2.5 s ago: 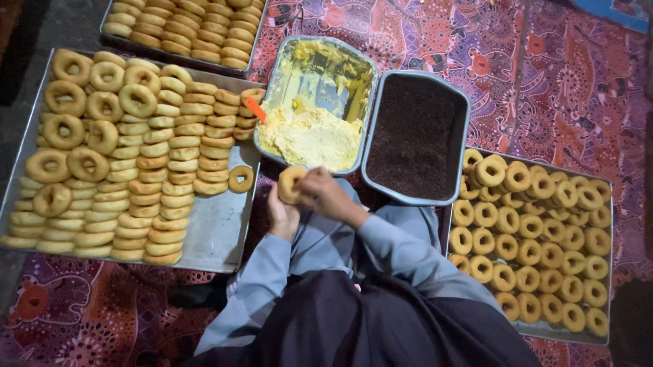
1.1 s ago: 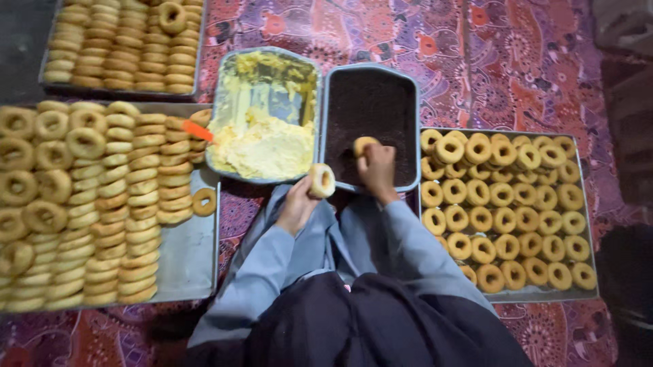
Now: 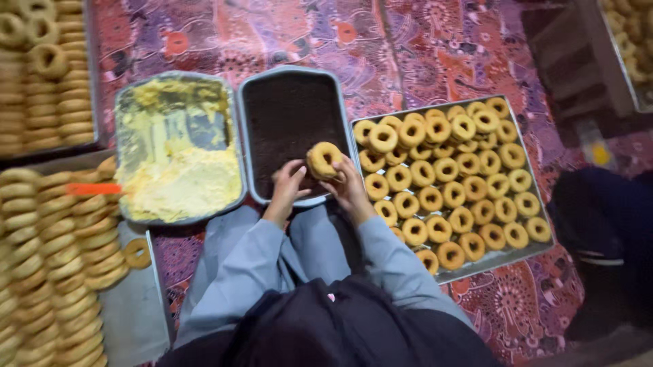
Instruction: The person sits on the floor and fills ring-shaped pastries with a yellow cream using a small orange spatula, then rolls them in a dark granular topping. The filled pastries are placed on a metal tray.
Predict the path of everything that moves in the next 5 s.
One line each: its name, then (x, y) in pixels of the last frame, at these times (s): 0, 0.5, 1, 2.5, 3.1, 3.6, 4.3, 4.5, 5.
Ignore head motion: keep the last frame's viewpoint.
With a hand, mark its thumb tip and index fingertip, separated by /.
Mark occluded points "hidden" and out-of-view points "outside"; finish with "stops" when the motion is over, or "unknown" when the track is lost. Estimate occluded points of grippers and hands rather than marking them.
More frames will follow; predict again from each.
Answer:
golden ring pastry: (324, 159) (528, 132) (524, 111) (500, 114) stops
golden ring pastry: hidden hidden hidden hidden hidden hidden (55, 262) (79, 298) (234, 262)
golden ring pastry: hidden hidden hidden hidden hidden hidden hidden (114, 300) (250, 301)
left hand: (300, 169)/(295, 162) (198, 240)/(171, 234) (128, 326)/(88, 340) (139, 198)/(111, 169) (135, 180)/(125, 162) (132, 220)/(121, 204) (89, 266)/(60, 265) (106, 292)/(90, 290) (240, 286)/(241, 268)
right hand: (339, 165)/(340, 154) (534, 132)/(529, 129) (533, 100)/(525, 100) (336, 199)/(343, 190) (322, 208)/(328, 198) (323, 216)/(324, 209) (233, 238)/(237, 209) (215, 238)/(223, 208) (239, 250)/(232, 244)

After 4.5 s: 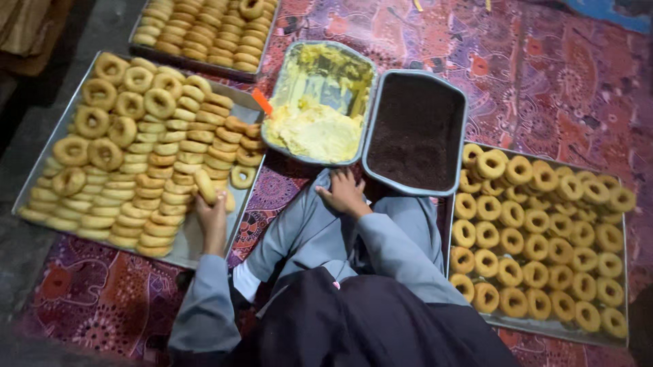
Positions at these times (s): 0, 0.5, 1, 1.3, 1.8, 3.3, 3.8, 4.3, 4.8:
golden ring pastry: (205, 187) (332, 214) (330, 200) (358, 126) (299, 160) (365, 154) (436, 151) (438, 150) (433, 136)
golden ring pastry: (225, 202) (333, 252) (318, 201) (300, 205) (296, 179) (337, 174) (414, 155) (397, 152) (405, 157)
left hand: (223, 192)/(213, 185) (332, 235)/(335, 222) (305, 191)/(309, 189) (281, 200)/(293, 199) (282, 175)/(295, 166) (321, 167)/(334, 162) (414, 164)/(407, 161) (384, 148)/(393, 148) (396, 153)/(406, 149)
right hand: (315, 192)/(330, 171) (343, 205)/(335, 199) (329, 202)/(337, 196) (353, 141)/(356, 129) (306, 171)/(302, 160) (359, 165)/(362, 152) (442, 154)/(442, 150) (436, 159)/(436, 157) (438, 143)/(448, 129)

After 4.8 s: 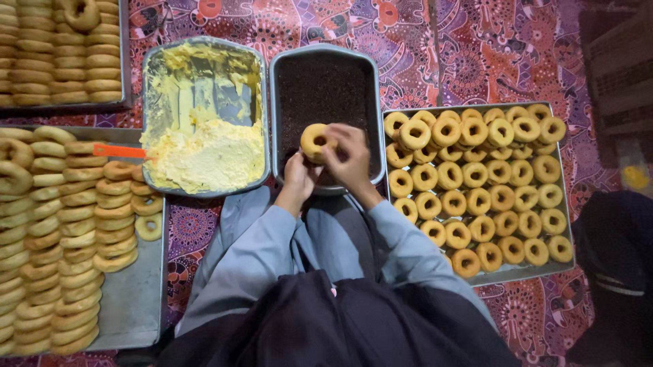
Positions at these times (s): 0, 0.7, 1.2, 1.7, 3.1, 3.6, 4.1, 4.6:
golden ring pastry: (318, 141) (409, 168) (404, 173) stops
golden ring pastry: (150, 226) (150, 226) (172, 227) (197, 227) (157, 252) (196, 216) (201, 210) (203, 210)
golden ring pastry: hidden hidden hidden (204, 220) (221, 188) (180, 214) (193, 186) (199, 204)
left hand: (302, 150)/(313, 142) (199, 222)/(182, 216) (140, 195)/(126, 215) (200, 241)/(183, 228) (174, 244)/(143, 239) (174, 214)/(195, 201) (175, 215)/(193, 199) (187, 214)/(202, 197)
right hand: (326, 146)/(333, 128) (411, 167)/(415, 165) (409, 191)/(414, 189) (257, 218)/(251, 208) (221, 206)/(213, 195) (193, 219)/(182, 208) (197, 205)/(188, 197) (206, 218)/(196, 206)

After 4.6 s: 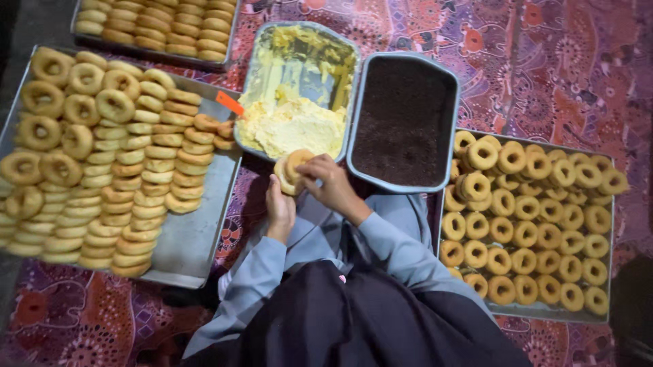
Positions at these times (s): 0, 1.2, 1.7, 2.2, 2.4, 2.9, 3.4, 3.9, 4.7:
golden ring pastry: (286, 176) (396, 145) (425, 161) hidden hidden hidden hidden hidden hidden
golden ring pastry: (300, 166) (429, 144) (432, 157) (501, 187) (499, 195) stops
golden ring pastry: hidden hidden hidden hidden hidden (195, 199) (319, 225) (309, 232) (288, 143)
golden ring pastry: hidden hidden hidden hidden hidden hidden (300, 225) (300, 234) (273, 175)
left hand: (272, 176)/(286, 164) (378, 142)/(390, 139) (404, 153)/(412, 152) (252, 203)/(252, 199) (192, 203)/(185, 207) (183, 198)/(175, 200) (307, 220)/(293, 207) (287, 215)/(300, 206) (251, 170)/(267, 162)
right hand: (303, 180)/(299, 167) (429, 156)/(434, 146) (454, 164)/(447, 156) (513, 192)/(506, 189) (509, 194)/(499, 196) (475, 221)/(488, 223) (320, 249)/(321, 226) (308, 244)/(312, 230) (289, 165)/(283, 156)

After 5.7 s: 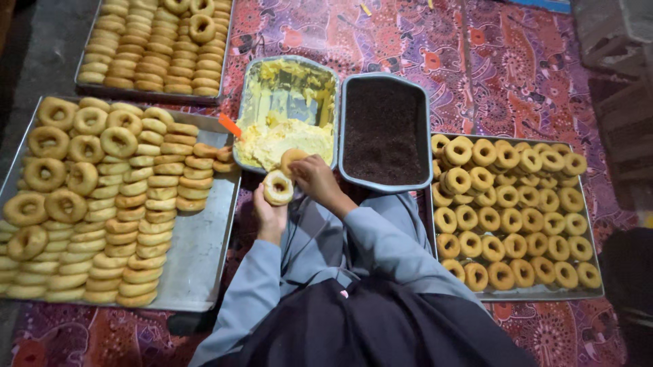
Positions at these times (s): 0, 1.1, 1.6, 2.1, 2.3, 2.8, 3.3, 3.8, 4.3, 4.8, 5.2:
golden ring pastry: (295, 161) (312, 162) (410, 154) (409, 128) (397, 136) (516, 181) (508, 182) stops
golden ring pastry: (278, 189) (294, 172) (389, 137) (377, 144) (387, 148) (503, 190) hidden hidden hidden hidden hidden
left hand: (258, 184)/(272, 172) (283, 173)/(292, 163) (389, 144)/(386, 136) (364, 141)/(378, 138) (372, 142)/(383, 138) (352, 160)/(355, 151) (327, 203)/(322, 206) (334, 198)/(330, 201) (339, 198)/(335, 201) (214, 184)/(214, 182) (235, 166)/(234, 144)
right hand: (292, 180)/(287, 170) (320, 175)/(319, 164) (413, 158)/(411, 151) (404, 147)/(406, 136) (405, 139)/(417, 126) (516, 183)/(518, 186) (507, 176)/(526, 180) (365, 103)/(367, 95) (388, 130)/(386, 126) (374, 168)/(373, 157) (394, 166)/(392, 159)

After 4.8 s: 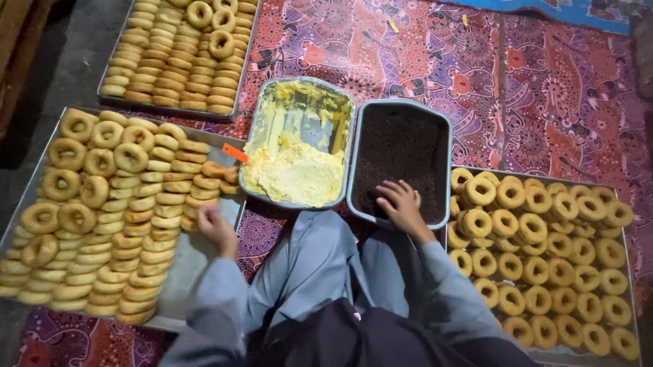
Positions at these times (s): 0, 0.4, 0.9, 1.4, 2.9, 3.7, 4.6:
golden ring pastry: hidden hidden (251, 233) (330, 222) (288, 190) (337, 199) (402, 170)
golden ring pastry: hidden hidden (242, 243) (308, 235) (276, 212) (319, 207) (382, 180)
left hand: (218, 204)/(219, 201) (241, 186)/(242, 163) (238, 239)/(237, 229) (299, 227)/(305, 225) (252, 217)/(272, 204) (306, 205)/(321, 195) (374, 171)/(387, 168)
right hand: (383, 199)/(383, 187) (405, 201)/(403, 193) (385, 209)/(387, 200) (331, 236)/(335, 220) (290, 202)/(287, 193) (343, 214)/(343, 203) (410, 182)/(416, 170)

